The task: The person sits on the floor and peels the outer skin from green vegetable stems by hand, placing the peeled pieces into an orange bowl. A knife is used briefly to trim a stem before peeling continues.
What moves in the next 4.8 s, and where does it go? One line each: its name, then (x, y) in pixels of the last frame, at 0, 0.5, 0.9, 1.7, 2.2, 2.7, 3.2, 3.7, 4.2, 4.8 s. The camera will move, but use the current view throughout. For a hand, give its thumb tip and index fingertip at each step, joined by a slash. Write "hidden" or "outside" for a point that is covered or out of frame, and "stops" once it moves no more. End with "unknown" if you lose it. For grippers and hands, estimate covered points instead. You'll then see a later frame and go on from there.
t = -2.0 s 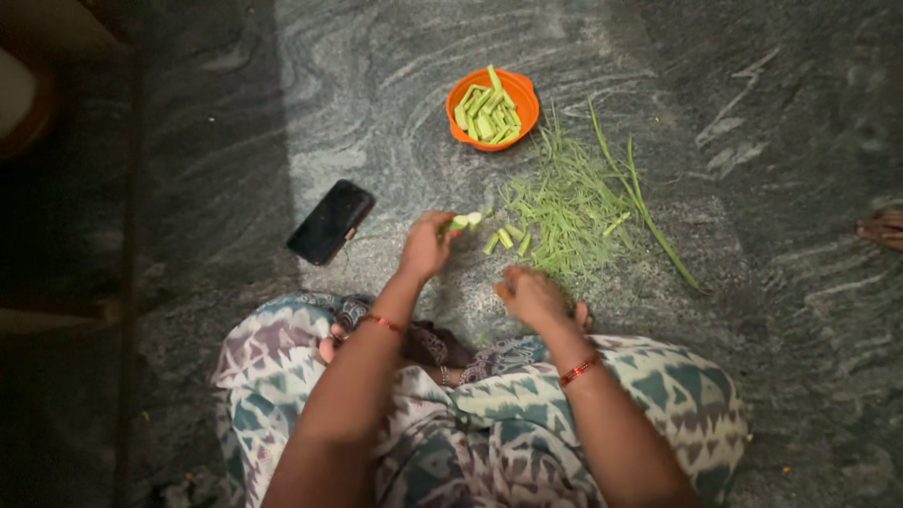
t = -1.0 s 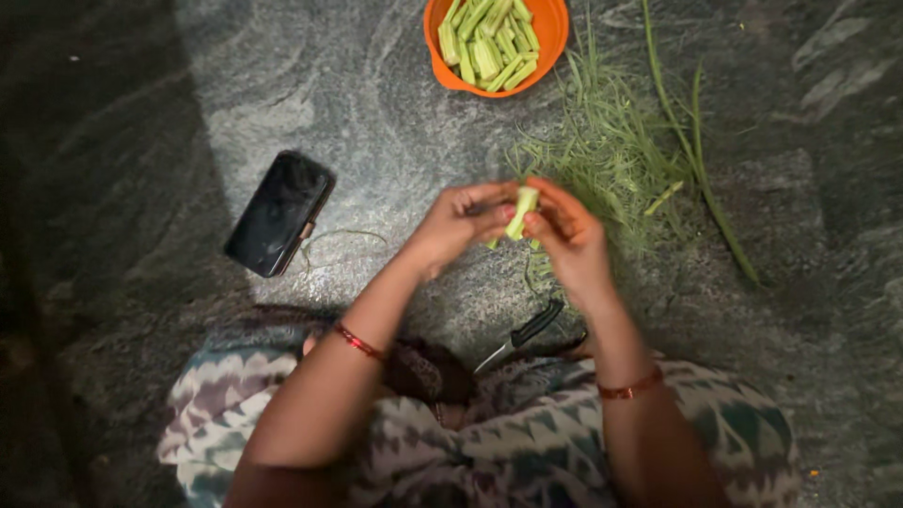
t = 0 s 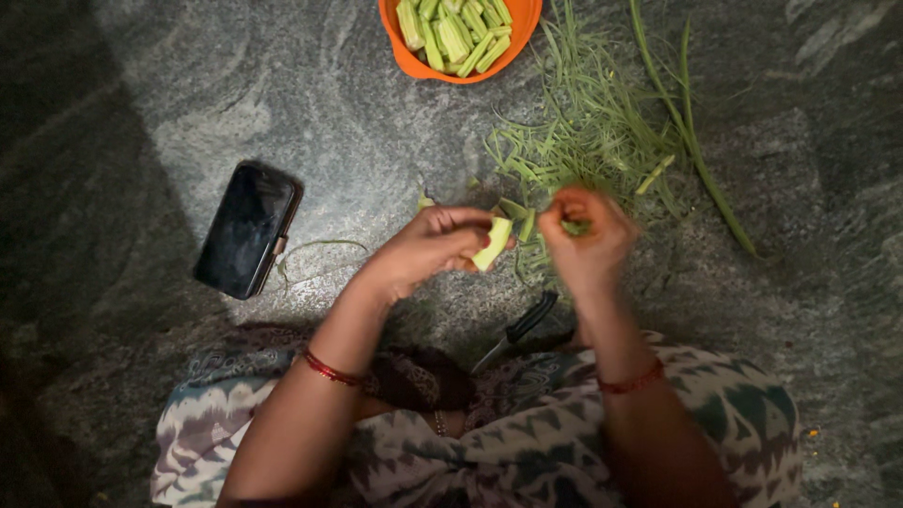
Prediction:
thick pale green drumstick piece: (491, 243) (476, 211) (481, 225) (473, 210) (486, 245) (474, 220) (486, 255) (476, 219) (488, 247) (479, 230)
left hand: (485, 236)/(503, 221) (465, 206)/(481, 196) (473, 224)/(491, 204) (474, 214)/(478, 183) (483, 244)/(502, 221) (473, 222)/(478, 194) (478, 253)/(508, 230) (464, 214)/(485, 191) (491, 252)/(514, 224) (470, 224)/(497, 202)
right hand: (560, 203)/(558, 194) (497, 242)/(499, 224) (507, 233)/(508, 232) (489, 245)/(494, 231) (562, 209)/(561, 198) (492, 247)/(497, 238) (572, 207)/(570, 199) (493, 249)/(495, 233) (537, 229)/(536, 227) (492, 255)/(495, 241)

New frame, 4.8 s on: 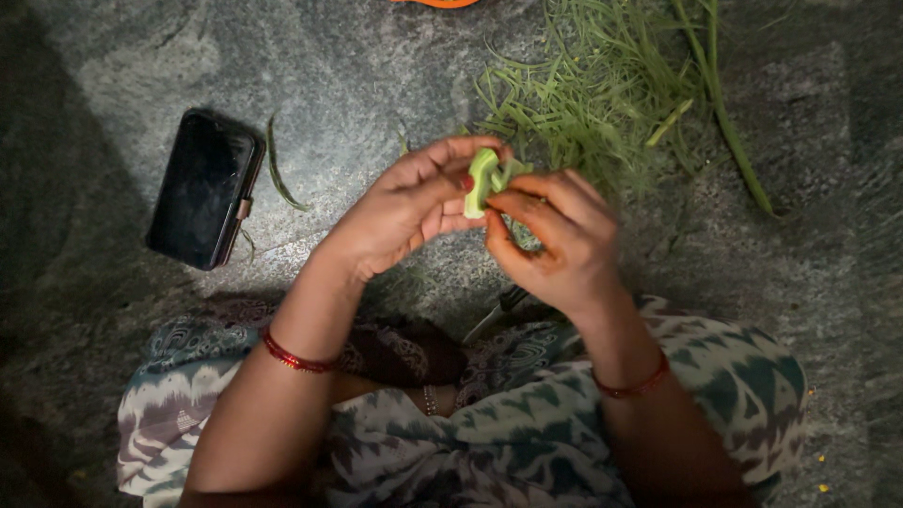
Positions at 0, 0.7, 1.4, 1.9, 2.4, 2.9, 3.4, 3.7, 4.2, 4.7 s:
thick pale green drumstick piece: (480, 182) (481, 187) (475, 181) (479, 205) (478, 170) (485, 176) (503, 190) (472, 164) (448, 45) outside
left hand: (468, 175)/(500, 147) (479, 204)/(509, 164) (470, 184)/(498, 145) (470, 203)/(513, 168) (484, 202)/(495, 128) (480, 194)/(503, 157) (501, 209)/(510, 164) (457, 177)/(464, 135) (445, 16)/outside (467, 197)/(468, 181)
right hand: (494, 212)/(498, 197) (486, 210)/(498, 206) (495, 215)/(498, 197) (545, 176)/(545, 172) (538, 179)/(522, 173) (519, 181)/(516, 176) (535, 194)/(531, 193) (568, 211)/(562, 214) (501, 209)/(502, 192) (495, 196)/(503, 186)

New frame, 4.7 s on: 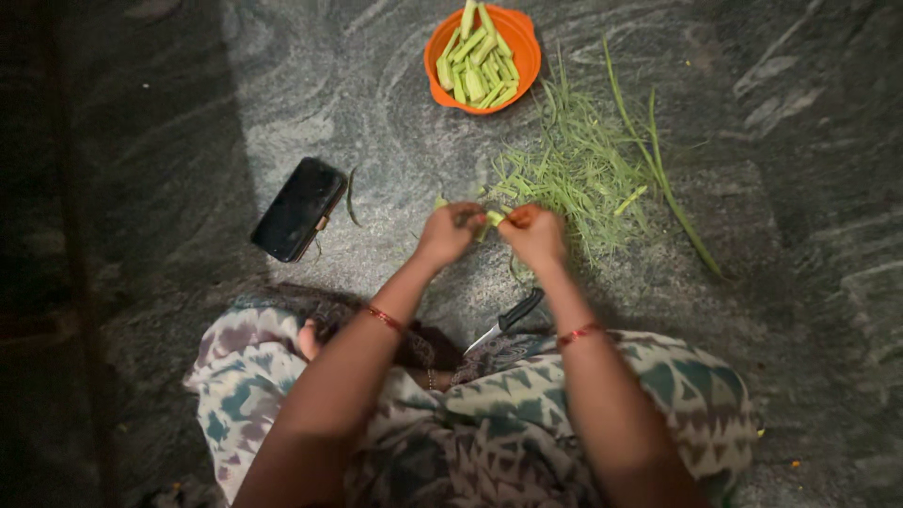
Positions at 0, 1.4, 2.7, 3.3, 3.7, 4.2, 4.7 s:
small pale green drumstick piece: (495, 217) (481, 252) (486, 236) (491, 251) (496, 248) (484, 234) (492, 251)
left hand: (481, 218)/(483, 210) (474, 229)/(499, 239) (480, 231)/(496, 215) (490, 245)/(508, 231) (486, 254)/(504, 227) (479, 232)/(489, 215) (485, 247)/(499, 231)
right hand: (502, 224)/(509, 220) (533, 252)/(531, 242) (501, 258)/(504, 249) (525, 233)/(526, 228) (556, 217)/(552, 214) (496, 255)/(499, 243) (513, 236)/(516, 235)

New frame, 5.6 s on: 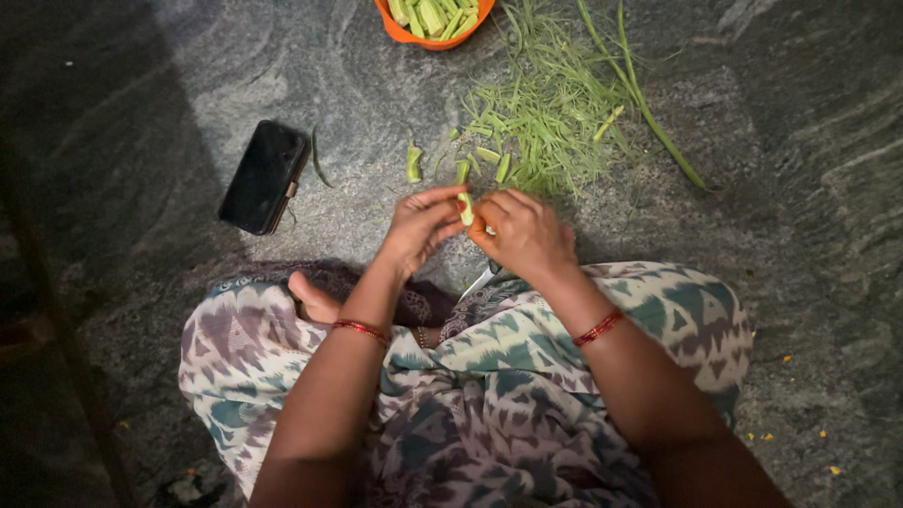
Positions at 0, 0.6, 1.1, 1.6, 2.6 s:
left hand: (457, 201)/(463, 187) (450, 202)/(462, 180) (456, 205)/(463, 179) (463, 217)/(479, 189) (462, 226)/(483, 202)
right hand: (476, 215)/(485, 213) (478, 211)/(477, 200) (475, 216)/(477, 207) (515, 184)/(516, 177) (521, 177)/(524, 172)

